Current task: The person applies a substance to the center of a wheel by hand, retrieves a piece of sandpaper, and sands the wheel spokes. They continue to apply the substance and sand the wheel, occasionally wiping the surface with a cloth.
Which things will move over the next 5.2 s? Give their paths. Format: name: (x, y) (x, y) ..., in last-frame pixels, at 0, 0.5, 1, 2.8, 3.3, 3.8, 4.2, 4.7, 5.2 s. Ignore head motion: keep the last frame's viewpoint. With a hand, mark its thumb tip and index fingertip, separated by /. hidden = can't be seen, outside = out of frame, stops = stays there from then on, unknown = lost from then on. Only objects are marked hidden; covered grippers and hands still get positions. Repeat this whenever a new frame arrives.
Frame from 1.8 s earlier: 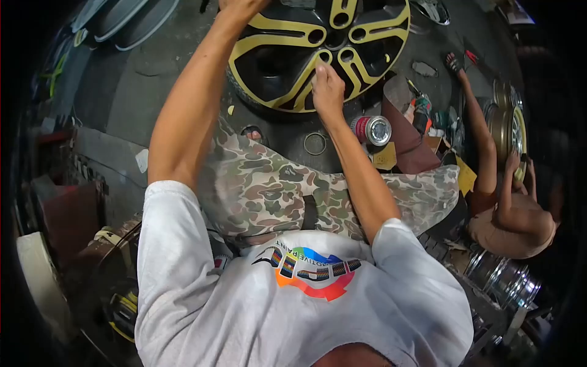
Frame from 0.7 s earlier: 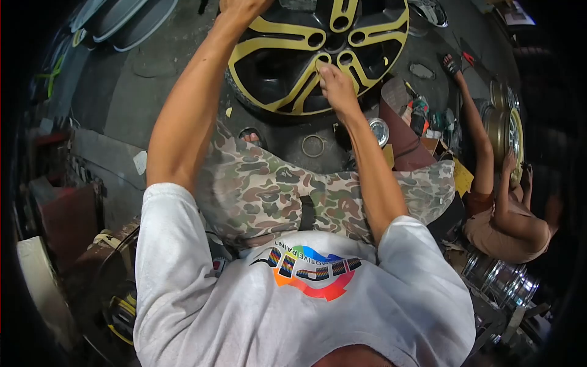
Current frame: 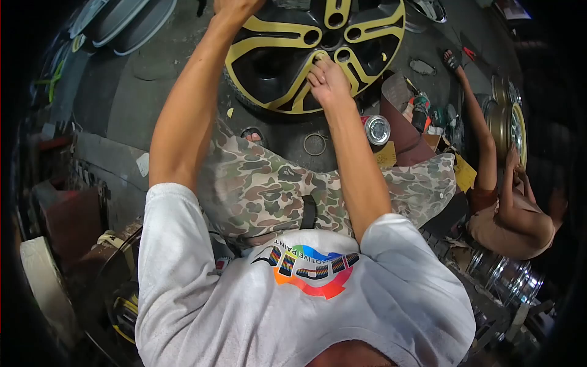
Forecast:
right hand: (321, 55)/(324, 59) (323, 77)/(323, 70) (330, 56)/(326, 61) unknown

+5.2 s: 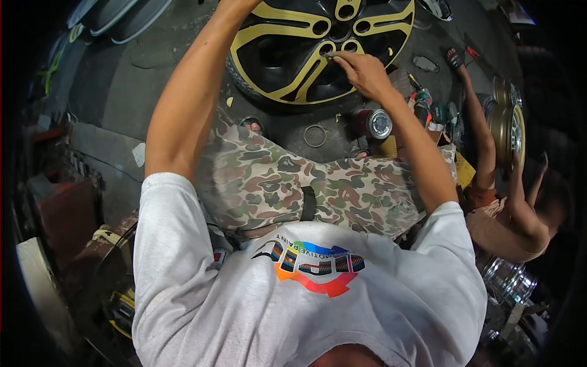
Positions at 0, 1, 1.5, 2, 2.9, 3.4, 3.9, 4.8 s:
small worn sandpaper scrap: (329, 55) (322, 51) (321, 48) (324, 52) (413, 141) (463, 222) hidden hidden
left hand: outside outside outside outside (323, 57)/(314, 46) (322, 58)/(310, 48) (327, 63)/(313, 46) (363, 95)/(349, 90)
right hand: (336, 60)/(333, 56) (322, 49)/(317, 59) (322, 52)/(317, 54) (324, 54)/(320, 62) (413, 152)/(409, 141) (464, 227)/(463, 218) (401, 227)/(399, 226) (358, 237)/(359, 244)

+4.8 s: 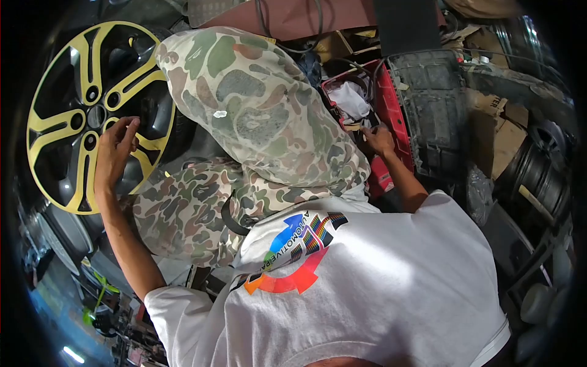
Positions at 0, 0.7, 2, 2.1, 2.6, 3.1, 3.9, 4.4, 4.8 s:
tan sandpaper sheet: hidden hidden hidden hidden hidden (356, 106) (356, 106) (354, 120) (356, 111)
crumpled white cloth: (349, 99) (349, 99) (357, 116) (353, 112) (346, 110) (364, 137) (369, 165) stops
left hand: (136, 120)/(138, 123) (145, 118)/(144, 122) (142, 132)/(142, 135) stops
right hand: (364, 129)/(374, 131) (372, 135)/(375, 132) (354, 118)/(348, 102) (359, 116)/(353, 103) (356, 107)/(357, 107) (374, 134)/(377, 130) (361, 117)/(366, 113) (361, 131)/(368, 126) (366, 126)/(369, 114)

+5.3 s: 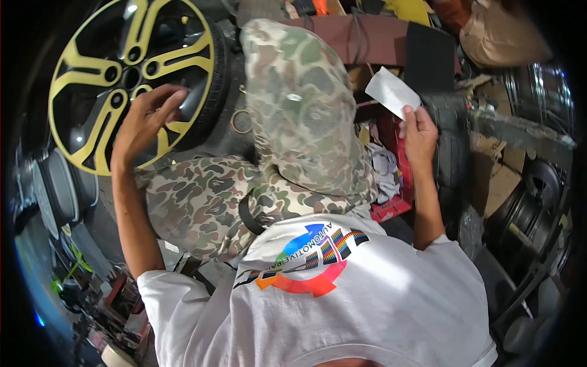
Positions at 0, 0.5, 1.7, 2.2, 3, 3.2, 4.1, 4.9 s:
tan sandpaper sheet: (393, 93) (156, 51) (118, 90) (95, 49) (113, 85) (108, 78) (106, 76) (99, 95)
left hand: (183, 93)/(185, 96) (51, 118)/(146, 30) (96, 89)/(108, 72) (73, 91)/(93, 77) (90, 85)/(101, 74) (73, 90)/(84, 64) (81, 90)/(95, 80) (95, 100)/(106, 102)
right hand: (406, 108)/(402, 115) (222, 3)/(174, 16) (115, 86)/(114, 73) (102, 70)/(93, 46) (115, 90)/(118, 80) (105, 83)/(106, 74) (105, 78)/(115, 69) (115, 99)/(119, 95)

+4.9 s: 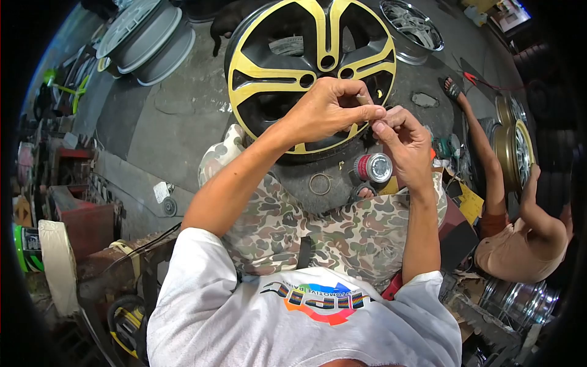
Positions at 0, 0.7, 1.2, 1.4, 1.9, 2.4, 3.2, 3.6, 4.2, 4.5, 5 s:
tan sandpaper sheet: (382, 115) (389, 105) (385, 110) (389, 107) (394, 122) (391, 119) (372, 107) (323, 89) (299, 89) (300, 89) (303, 94)
left hand: (380, 113)/(371, 117) (373, 92)/(367, 95) (382, 106)/(378, 108) (385, 107)/(382, 107) (387, 112)/(378, 115) (385, 109)/(380, 113) (364, 92)/(358, 91) (242, 20)/(231, 19) (262, 28)/(251, 25) stops
right hand: (377, 126)/(379, 128) (396, 116)/(398, 110) (402, 117)/(396, 117) (405, 116)/(399, 118) (405, 117)/(393, 118) (399, 119)/(392, 124) (376, 119)/(378, 122) (328, 98)/(326, 89) (301, 97)/(305, 94) (306, 96)/(305, 93) (301, 100)/(302, 97)

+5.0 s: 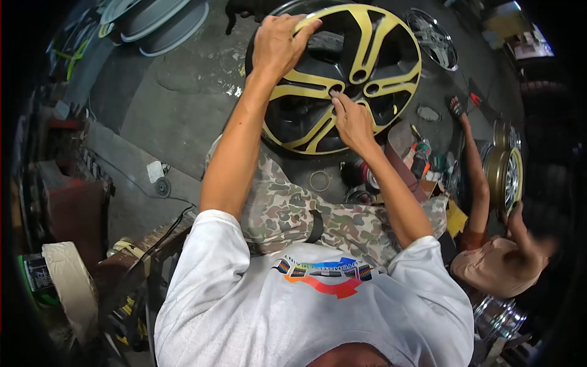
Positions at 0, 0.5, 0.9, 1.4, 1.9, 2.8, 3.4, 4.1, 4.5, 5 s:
tan sandpaper sheet: (334, 94) (336, 89) (336, 86) (336, 90) (339, 88) (335, 86) (341, 87) (336, 88) (340, 86) (351, 89)
left hand: (317, 24)/(304, 15) (320, 24)/(308, 17) (323, 23)/(309, 17) (321, 23)/(310, 17) (320, 22)/(319, 17) (315, 21)/(312, 18) stops
right hand: (332, 100)/(331, 96) (336, 91)/(326, 92) (336, 87)/(332, 86) (333, 103)/(333, 89) (339, 94)/(338, 83) (335, 88)/(330, 85) (345, 86)/(342, 93) (338, 90)/(339, 86) (344, 98)/(351, 103) (366, 105)/(355, 93)

